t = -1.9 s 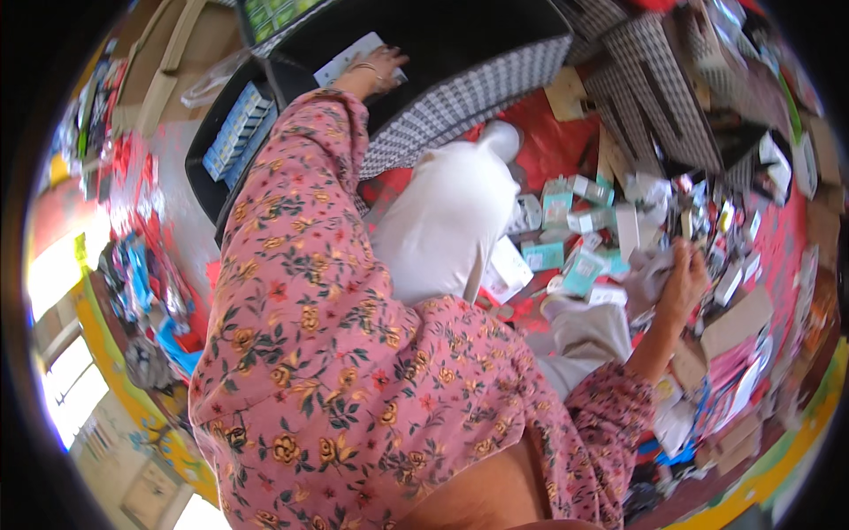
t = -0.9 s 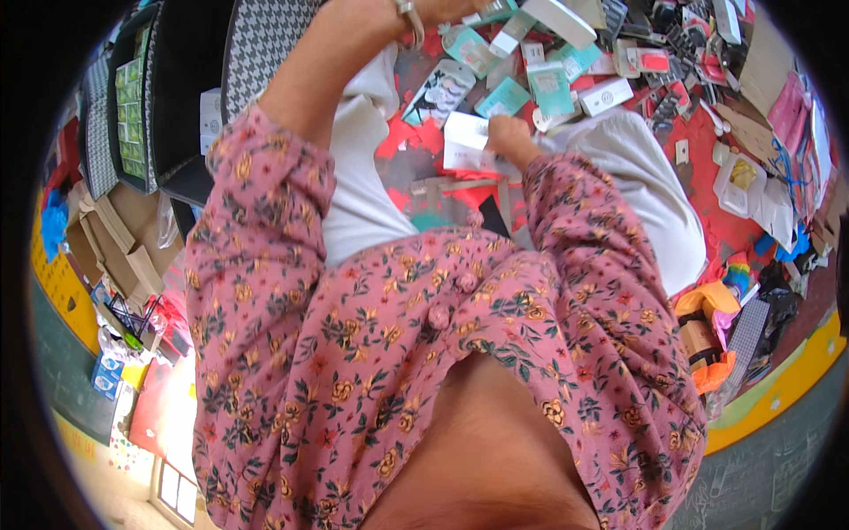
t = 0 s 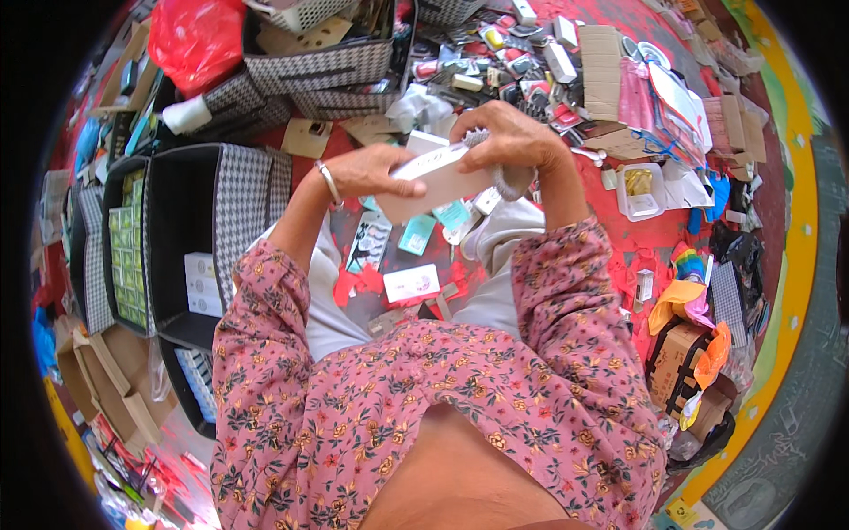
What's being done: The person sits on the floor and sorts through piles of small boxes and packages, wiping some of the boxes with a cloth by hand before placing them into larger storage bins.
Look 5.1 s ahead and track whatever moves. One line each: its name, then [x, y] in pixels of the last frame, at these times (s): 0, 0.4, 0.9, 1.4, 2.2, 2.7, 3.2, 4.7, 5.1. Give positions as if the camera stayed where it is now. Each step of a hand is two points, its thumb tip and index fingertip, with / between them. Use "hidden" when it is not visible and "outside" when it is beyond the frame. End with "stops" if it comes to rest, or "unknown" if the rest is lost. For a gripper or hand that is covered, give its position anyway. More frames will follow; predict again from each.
grey wiping cloth: [511, 172] [492, 127] [469, 100] [388, 138] [409, 172] [377, 144] [471, 120] [420, 168] [424, 176]
white box with yin-yang logo: [432, 182] [435, 172] [429, 156] [392, 171] [371, 95] [407, 89] [384, 111] [364, 107] [379, 111]
left hand: [425, 195]/[424, 176] [410, 134]/[453, 163] [411, 123]/[446, 141] [377, 116]/[408, 122] [344, 79]/[387, 78] [365, 114]/[396, 114] [354, 95]/[392, 93] [360, 95]/[352, 82] [355, 86]/[399, 85]
right hand: [472, 168]/[464, 144] [471, 75]/[468, 86] [473, 70]/[479, 65] [365, 148]/[379, 127] [384, 113]/[378, 118] [363, 131]/[382, 117] [483, 53]/[476, 76] [388, 116]/[401, 119] [388, 121]/[394, 134]

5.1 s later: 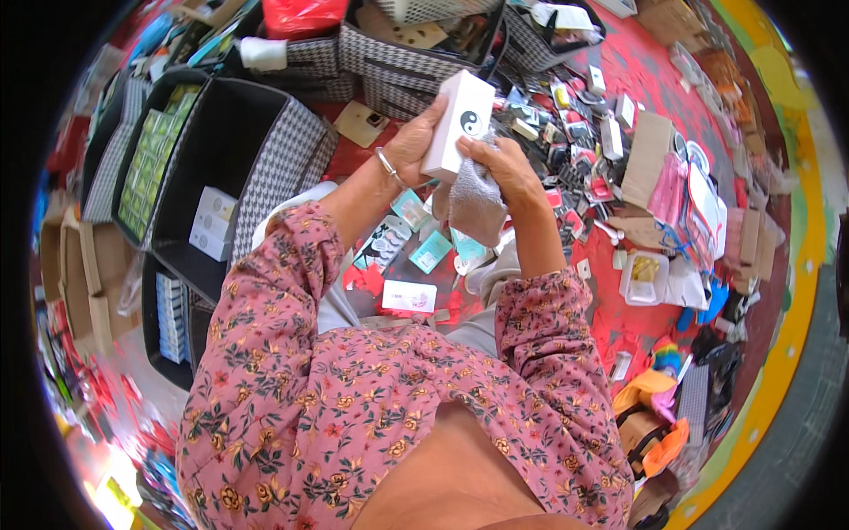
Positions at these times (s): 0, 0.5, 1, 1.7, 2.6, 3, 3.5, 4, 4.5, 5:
grey wiping cloth: [476, 199] [469, 133] [530, 147] [500, 140] [471, 190] [550, 183] [518, 189] [464, 207] [479, 190] [463, 178]
white box with yin-yang logo: [460, 126] [449, 182] [483, 176] [450, 137] [449, 84] [520, 108] [449, 121] [430, 92] [463, 86] [351, 56]
left hand: [443, 94]/[479, 109] [463, 130]/[488, 146] [495, 207]/[501, 149] [432, 108]/[454, 117] [417, 61]/[450, 60] [413, 75]/[490, 100] [453, 126]/[473, 129] [408, 95]/[443, 86] [438, 91]/[459, 78] [366, 60]/[367, 45]
right hand: [465, 138]/[461, 152] [470, 133]/[477, 127] [533, 117]/[530, 115] [523, 110]/[522, 117] [462, 141]/[466, 137] [563, 140]/[551, 131] [504, 138]/[481, 121] [476, 138]/[452, 144] [469, 131]/[507, 113] [447, 137]/[480, 107]

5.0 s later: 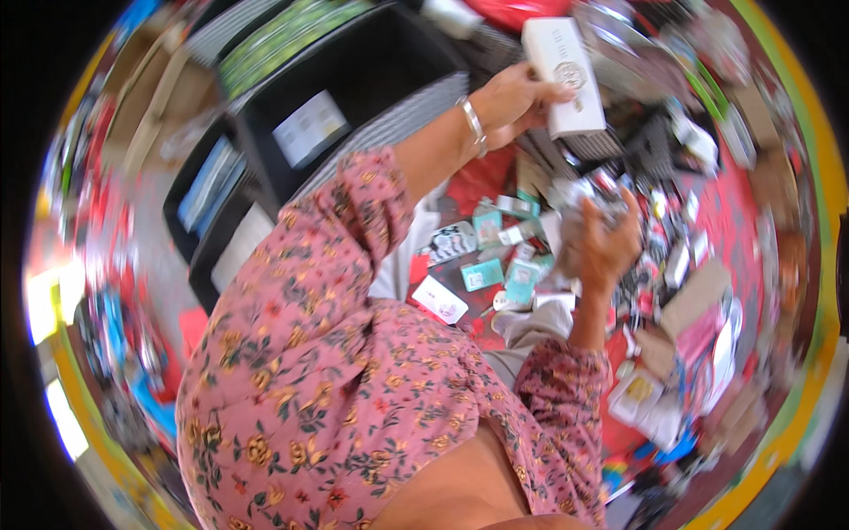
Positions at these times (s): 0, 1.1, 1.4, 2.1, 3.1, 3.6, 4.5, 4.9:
grey wiping cloth: [578, 238] [568, 257] [566, 260] [573, 266] [579, 263] [623, 275] [543, 280] [546, 290]
white box with yin-yang logo: [564, 79] [330, 86] [324, 88] [344, 81] [324, 88] [350, 100] stops
left hand: [571, 93]/[570, 77] [363, 115]/[375, 92] [345, 106]/[354, 89] [376, 101]/[378, 82] [354, 119]/[344, 102] [437, 51]/[441, 17] [580, 188]/[585, 159] [580, 187]/[588, 155]
right hand: [588, 197]/[624, 190] [576, 225]/[584, 225] [571, 228]/[581, 230] [578, 235]/[588, 239] [581, 238]/[593, 243] [655, 253]/[653, 259] [550, 253]/[571, 242] [551, 266]/[560, 262]

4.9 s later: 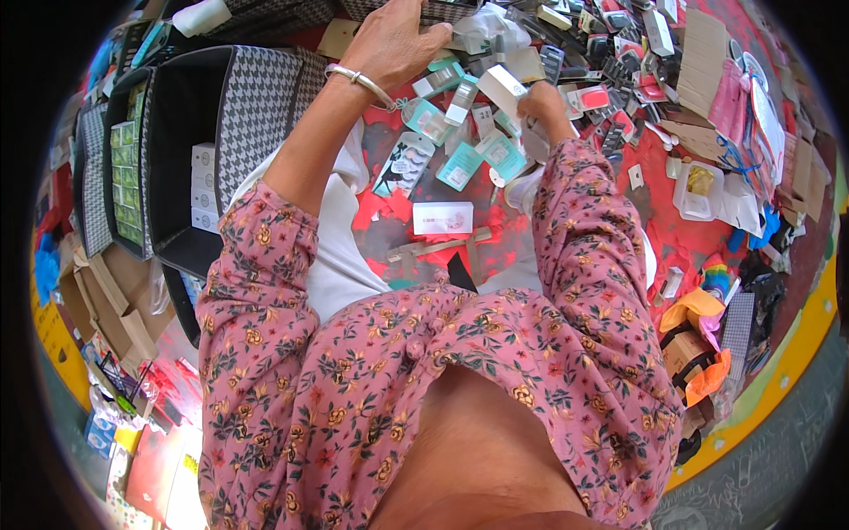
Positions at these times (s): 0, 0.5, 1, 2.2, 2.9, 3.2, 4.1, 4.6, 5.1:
grey wiping cloth: [535, 138] [623, 96] [581, 29] [544, 99] [560, 73] [518, 27] [539, 32] [592, 34] [499, 34]
white box with yin-yang logo: [504, 91] [524, 61] [506, 35] [492, 13] [474, 23] [484, 71] [464, 35] [480, 52] [434, 31]
left hand: [440, 27]/outside outside/[496, 39] [476, 13]/[518, 37] [502, 23]/[493, 6] outside/[504, 5] [476, 23]/[523, 42] outside/[493, 5] [463, 13]/[497, 22] [432, 17]/[459, 18]
right hand: [521, 112]/[530, 101] [612, 56]/[582, 13] outside [548, 22]/[541, 31] [583, 2]/[586, 15] [522, 6]/outside outside [607, 6]/[617, 9] [439, 62]/[435, 48]

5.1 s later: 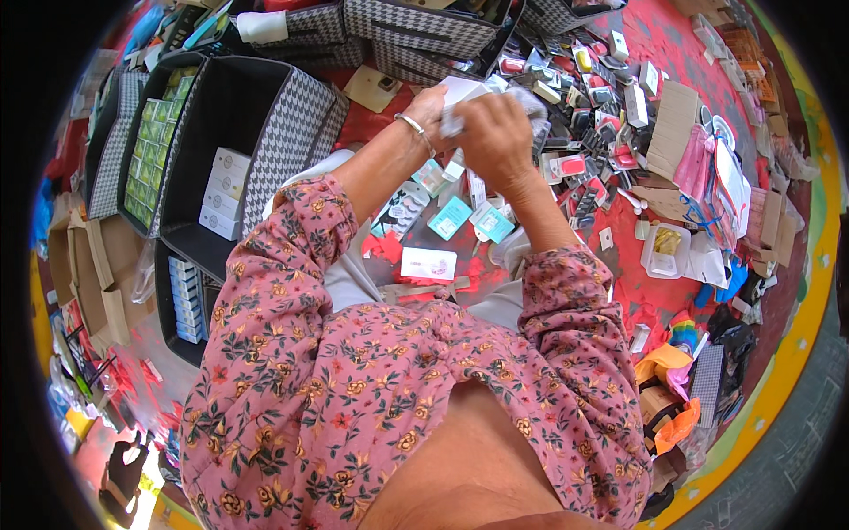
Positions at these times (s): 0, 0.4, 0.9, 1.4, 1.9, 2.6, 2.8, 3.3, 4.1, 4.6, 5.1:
grey wiping cloth: [511, 106] [524, 145] [520, 177] [533, 106] [524, 175] [526, 185] [531, 184] [554, 167] [485, 147] [492, 149] [497, 137]
white box with yin-yang logo: [459, 95] [469, 77] [508, 75] [489, 97] [490, 87] [520, 74] [526, 73] [469, 59] [486, 57] [456, 27] [466, 42]
left hand: [456, 83]/[477, 87] [465, 61]/[446, 49] [459, 56]/[474, 59] [476, 72]/[506, 85] [489, 82]/[475, 62] [485, 74]/[497, 62] [484, 72]/[497, 62] [493, 77]/[498, 70] [506, 72]/[491, 62] [475, 49]/[440, 21] [459, 61]/[467, 32]
right hand: [463, 121]/[463, 110] [549, 88]/[538, 99] [540, 99]/[517, 100] [551, 73]/[555, 78] [517, 106]/[513, 108] [551, 106]/[528, 101] [551, 107]/[530, 99] [476, 114]/[503, 78] [481, 107]/[514, 97] [471, 94]/[497, 68] [481, 99]/[513, 79]

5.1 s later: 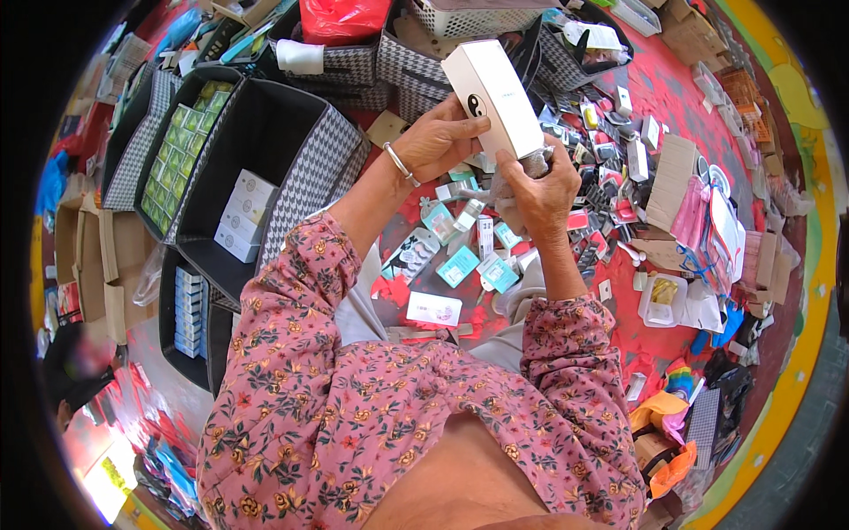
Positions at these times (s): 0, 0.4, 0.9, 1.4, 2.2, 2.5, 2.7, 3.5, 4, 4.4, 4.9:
grey wiping cloth: [515, 192] [522, 237] [509, 240] [507, 221] [521, 253] [520, 255] [515, 256] [513, 256] [522, 257] [548, 198] [570, 207]
white box with yin-yang logo: [494, 102] [512, 108] [484, 101] [431, 83] [254, 165] [256, 164] [257, 163] [254, 172] [247, 172] [264, 171] [264, 171]
left hand: [488, 120]/[494, 92] [489, 111]/[503, 95] [500, 108]/[487, 92] [448, 89]/[429, 70] [263, 158]/[247, 161] [278, 161]/[273, 153] [283, 168]/[271, 156] [300, 167]/[300, 146] [285, 170]/[283, 161] [283, 72]/[284, 45] [491, 159]/[495, 131]
right hand: [503, 156]/[531, 139] [549, 147]/[507, 163] [534, 146]/[486, 160] [520, 141]/[498, 148] [519, 177]/[509, 185] [516, 180]/[508, 187] [513, 181]/[504, 189] [511, 184]/[504, 193] [522, 186]/[513, 193] [595, 158]/[589, 152] [605, 190]/[605, 188]

